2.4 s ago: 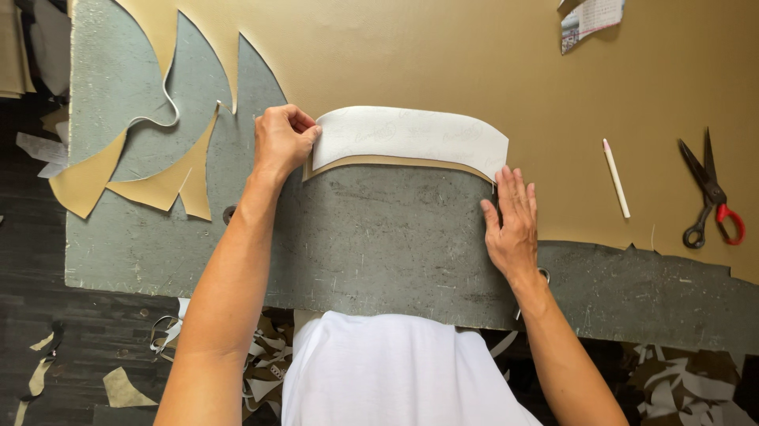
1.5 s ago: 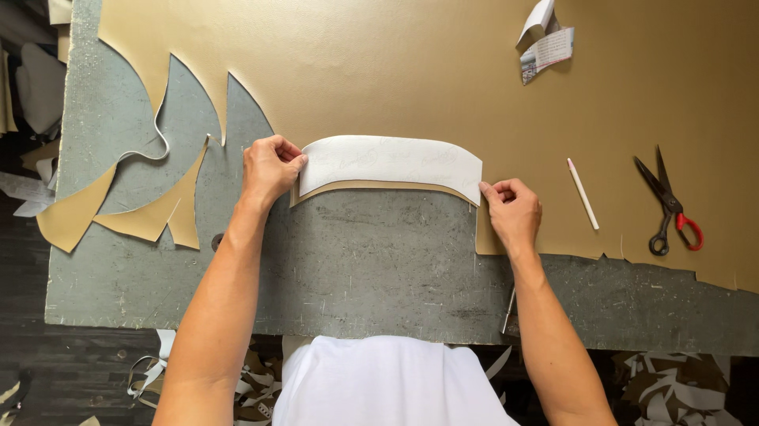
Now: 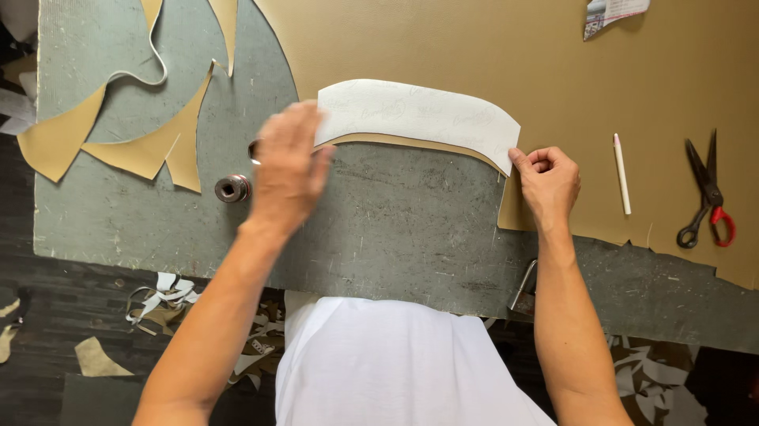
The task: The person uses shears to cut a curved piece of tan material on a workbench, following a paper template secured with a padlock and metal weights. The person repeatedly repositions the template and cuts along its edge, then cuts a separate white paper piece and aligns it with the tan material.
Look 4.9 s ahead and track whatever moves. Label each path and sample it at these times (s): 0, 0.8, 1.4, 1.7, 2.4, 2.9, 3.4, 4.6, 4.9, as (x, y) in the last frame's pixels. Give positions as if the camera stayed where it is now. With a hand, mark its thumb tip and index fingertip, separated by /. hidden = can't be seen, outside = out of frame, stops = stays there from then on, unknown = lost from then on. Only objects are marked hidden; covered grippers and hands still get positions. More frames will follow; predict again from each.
curved white and tan template: (415, 115) (418, 109) (417, 112) (408, 137) (424, 135) (389, 149) (381, 152) (380, 158) (381, 159)
shears with red and black handles: (710, 193) (710, 193) (710, 193) (710, 193) (715, 194) (719, 185) (530, 280) (511, 266) (509, 264)
left hand: (330, 149)/(318, 111) (377, 173)/(369, 133) (377, 172)/(369, 135) (443, 161)/(444, 131) (488, 151)/(500, 137) (447, 246)/(436, 223) (432, 244)/(434, 231) (426, 250)/(439, 232) (427, 250)/(439, 232)
right hand: (513, 154)/(528, 167) (501, 169)/(525, 168) (528, 170)/(534, 170) (640, 203)/(653, 197) (690, 222)/(709, 205) (695, 228)/(723, 195) (549, 330)/(540, 306) (526, 311)/(522, 285) (521, 309)/(521, 283)

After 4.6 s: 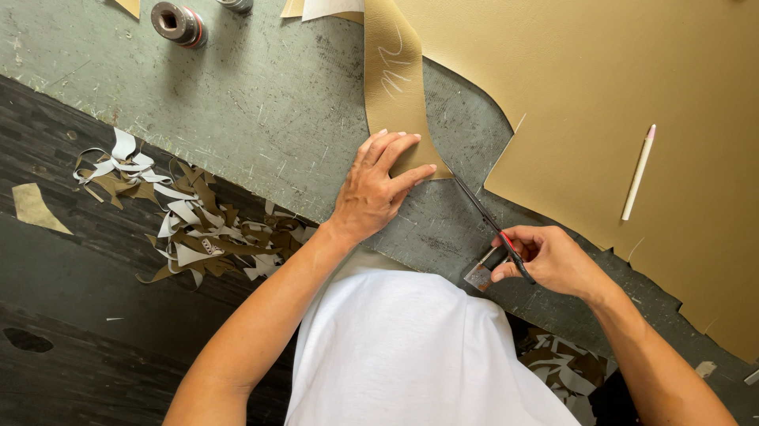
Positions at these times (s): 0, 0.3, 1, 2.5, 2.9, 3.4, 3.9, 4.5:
curved white and tan template: (393, 57) (393, 58) (391, 58) (392, 48) (384, 43) (458, 99) outside (466, 17)
shears with red and black handles: (495, 227) (493, 224) (491, 224) (558, 211) (613, 255) (644, 257) stops
left hand: (411, 185)/(432, 167) (412, 186)/(432, 167) (412, 184)/(432, 166) (421, 183)/(429, 161) (323, 15)/outside (463, 82)/(464, 66) outside outside
right hand: (493, 276)/(496, 252) (489, 273)/(496, 249) (488, 271)/(494, 251) (526, 256)/(554, 237) (582, 294)/(630, 267) (531, 200)/(624, 147) (573, 86)/(577, 82) (557, 77)/(572, 83)

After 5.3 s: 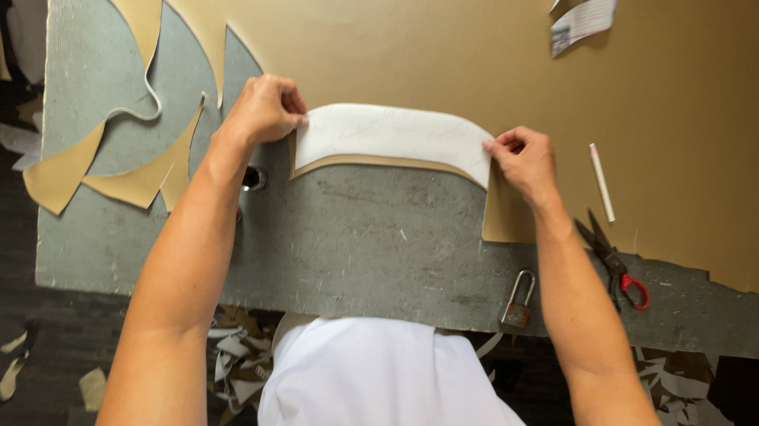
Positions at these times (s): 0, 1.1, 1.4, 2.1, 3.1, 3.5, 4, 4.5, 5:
metal padlock: (518, 304) (518, 304) (518, 304) (518, 304) (518, 304) (518, 304) (512, 315) (525, 297) (451, 148)
dark metal socket with red band: hidden hidden hidden (210, 202) hidden hidden hidden (322, 146) (322, 146)
shiny chrome hex socket: (253, 179) (253, 179) (253, 179) (253, 179) (391, 135) (392, 129) (397, 133) (401, 133) (388, 132)
left hand: (303, 122)/(300, 113) (301, 126)/(299, 117) (290, 106)/(287, 98) (234, 173)/(209, 156) (387, 149)/(386, 114) (388, 145)/(378, 102) (376, 146)/(364, 109) (406, 153)/(413, 121) (396, 155)/(398, 108)
right hand: (485, 146)/(493, 147) (480, 146)/(491, 149) (481, 144)/(491, 148) (482, 136)/(490, 150) (497, 143)/(497, 152) (539, 273)/(540, 267) (482, 319)/(530, 300) (506, 313)/(547, 290) (451, 174)/(466, 132)

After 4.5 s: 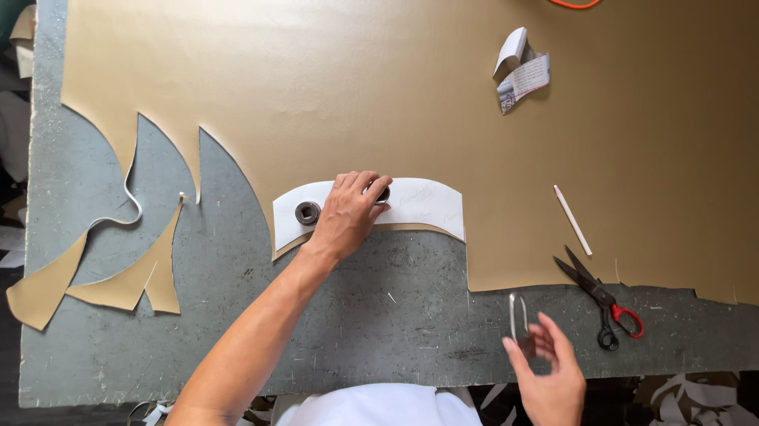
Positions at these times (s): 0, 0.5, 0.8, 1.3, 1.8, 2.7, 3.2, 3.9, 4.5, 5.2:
shears with red and black handles: (601, 296) (601, 296) (601, 296) (600, 290) (600, 301) (536, 340) (472, 346) (464, 302) (460, 291) (459, 289)
metal padlock: (522, 331) (428, 203) (423, 203) (418, 199) stops
shiny chrome hex socket: (379, 192) (368, 196) (362, 192) stops
left hand: (387, 208)/(389, 179) (378, 211)/(373, 169) (357, 223)/(348, 175) (329, 223)/(315, 193) (338, 259)/(316, 236) (354, 280)/(356, 264) (398, 236)/(397, 216) (442, 230)/(441, 200) stops
right hand: (508, 346)/(542, 317) (433, 221)/(440, 182) (429, 219)/(433, 182) (593, 298)/(607, 286) (603, 346)/(614, 317) (525, 390)/(519, 355) (469, 388)/(465, 376) (444, 349)/(450, 337) (439, 338)/(446, 324) (438, 334)/(446, 324)

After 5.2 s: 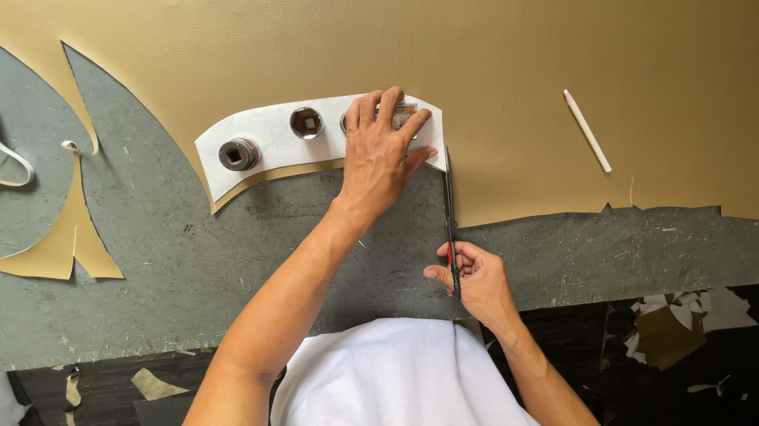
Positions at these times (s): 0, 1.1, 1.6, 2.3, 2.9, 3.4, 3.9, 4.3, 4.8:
shears with red and black handles: (451, 227) (449, 201) (453, 201) (512, 154) (515, 158) (515, 146) (503, 119) (492, 98) (467, 85)
metal padlock: (393, 117) (393, 117) (393, 117) (393, 117) (392, 127) (400, 133) (389, 131) stops
left hand: (430, 153)/(426, 111) (423, 146)/(427, 116) (427, 150)/(427, 112) (427, 151)/(405, 113) (432, 150)/(413, 119) (441, 152)/(405, 112) (439, 148)/(408, 120) (438, 144)/(404, 116) (437, 141)/(403, 115)
right hand: (427, 271)/(437, 256) (425, 243)/(438, 233) (436, 238)/(441, 235) (537, 197)/(530, 184) (530, 201)/(531, 188) (527, 190)/(533, 174) (523, 163)/(532, 143) (515, 139)/(524, 119) (492, 126)/(509, 96)

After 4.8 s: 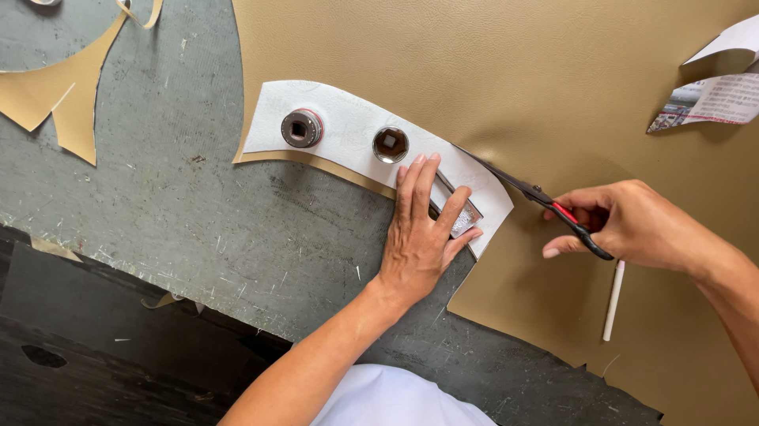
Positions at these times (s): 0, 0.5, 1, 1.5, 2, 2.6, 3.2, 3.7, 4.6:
shears with red and black handles: (537, 195) (521, 182) (494, 166) (475, 148) (466, 146) (452, 119) (441, 78) (436, 73) (386, 67)
dark metal socket with red band: (301, 128) (301, 128) (301, 128) (301, 128) (301, 128) (311, 136) (314, 131) (321, 130) (336, 132)
shiny chrome hex socket: (390, 144) (390, 144) (394, 167) (400, 165) (415, 161) stops
left hand: (478, 228)/(467, 186) (417, 183)/(366, 143) (408, 169)/(387, 140) (405, 175)/(386, 147) (360, 148)/(287, 113) (359, 135)/(307, 111) (358, 130)/(304, 108) (358, 129)/(302, 106) (366, 132)/(310, 107)
right hand: (536, 251)/(566, 231) (525, 242)/(556, 220) (498, 230)/(528, 206) (478, 211)/(510, 188) (474, 208)/(505, 182) (466, 186)/(488, 150) (478, 139)/(490, 97) (485, 126)/(487, 91) (431, 122)/(430, 74)

